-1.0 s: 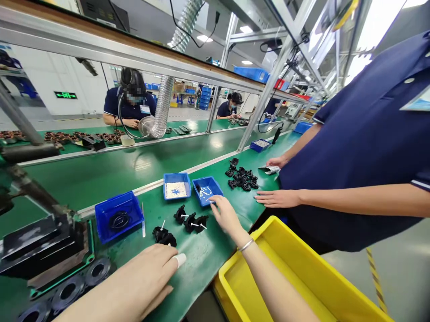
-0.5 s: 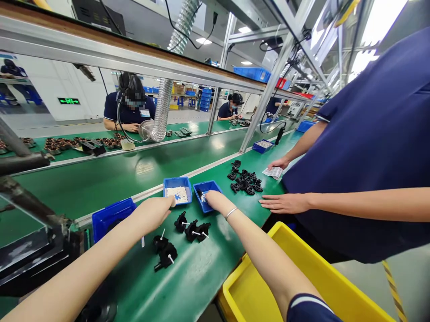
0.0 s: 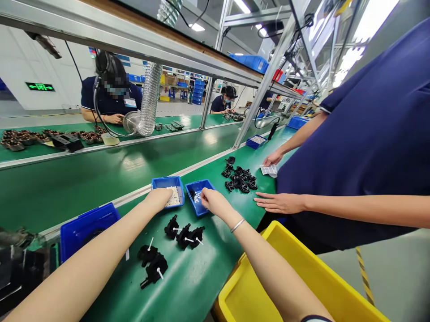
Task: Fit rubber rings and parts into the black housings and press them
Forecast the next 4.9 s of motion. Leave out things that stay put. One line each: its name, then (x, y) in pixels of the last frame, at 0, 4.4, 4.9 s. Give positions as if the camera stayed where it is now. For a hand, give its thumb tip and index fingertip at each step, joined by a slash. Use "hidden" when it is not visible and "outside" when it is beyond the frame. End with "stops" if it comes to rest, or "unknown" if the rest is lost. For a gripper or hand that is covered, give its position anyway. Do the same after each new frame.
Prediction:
right hand: (201, 199)/(202, 199) outside outside

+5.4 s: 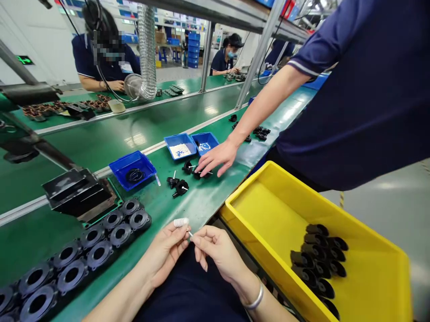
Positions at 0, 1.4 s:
small white shaft pin: (190, 234) (197, 241)
left hand: (188, 226)/(187, 222) (199, 242)/(191, 236)
right hand: (194, 236)/(194, 244) (200, 244)/(200, 249)

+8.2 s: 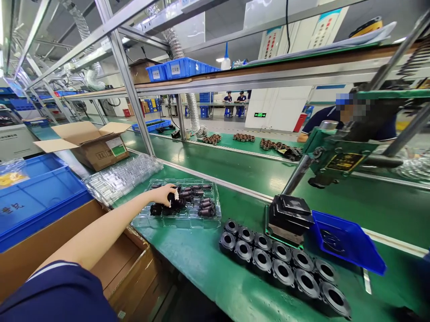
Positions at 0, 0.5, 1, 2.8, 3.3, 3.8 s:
bunch of black rotor parts: (172, 198) (158, 190) (268, 240) hidden hidden hidden
bunch of black rotor parts: hidden hidden hidden (175, 203) (167, 201) (190, 189)
left hand: (175, 202)/(177, 196) (165, 186)/(165, 184) (275, 236)/(274, 214) (185, 205)/(178, 200) (173, 203)/(169, 202) (193, 180)/(196, 184)

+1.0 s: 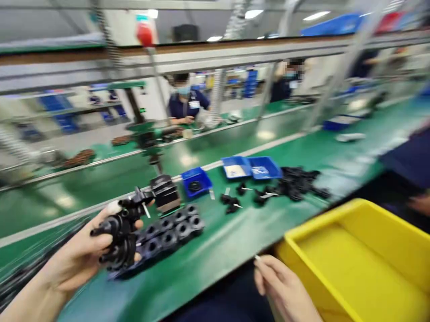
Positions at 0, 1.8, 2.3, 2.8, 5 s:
small white shaft pin: (257, 258) hidden hidden (233, 219) (215, 212)
bunch of black rotor parts: hidden (27, 287) (2, 303) outside hidden
left hand: (116, 229)/(128, 204) (53, 272)/(35, 277) (22, 293)/(14, 298) outside/(12, 248) (80, 245)/(64, 239)

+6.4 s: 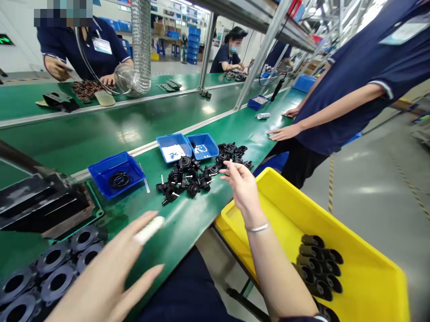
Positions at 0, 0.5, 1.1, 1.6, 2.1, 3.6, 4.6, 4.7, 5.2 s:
small white shaft pin: (225, 163) (233, 163) (242, 162) (220, 177) (216, 183) hidden hidden hidden hidden
round black plastic housing: hidden hidden (221, 162) (210, 170) (212, 181) (224, 176) hidden hidden hidden
right hand: (226, 165)/(224, 167) (234, 162)/(232, 165) (242, 163)/(240, 166) (226, 179)/(221, 184) (222, 185)/(217, 192) (230, 177)/(227, 184) (230, 151)/(235, 147) (226, 148)/(231, 144) (194, 165)/(192, 156)

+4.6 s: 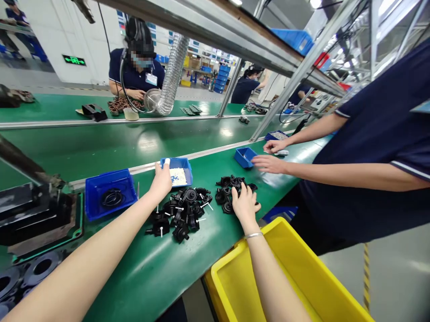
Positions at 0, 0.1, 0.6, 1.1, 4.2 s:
metal tweezers: (138, 190) (138, 190) (138, 190) (138, 190) (114, 183)
left hand: (178, 170)/(170, 161) (176, 170)/(165, 159) (186, 243)/(171, 204) (144, 319)/(135, 236) unknown
right hand: (234, 187)/(241, 182) (230, 183)/(237, 178) (190, 197)/(191, 185) (161, 207)/(163, 188) (110, 173)/(117, 184)

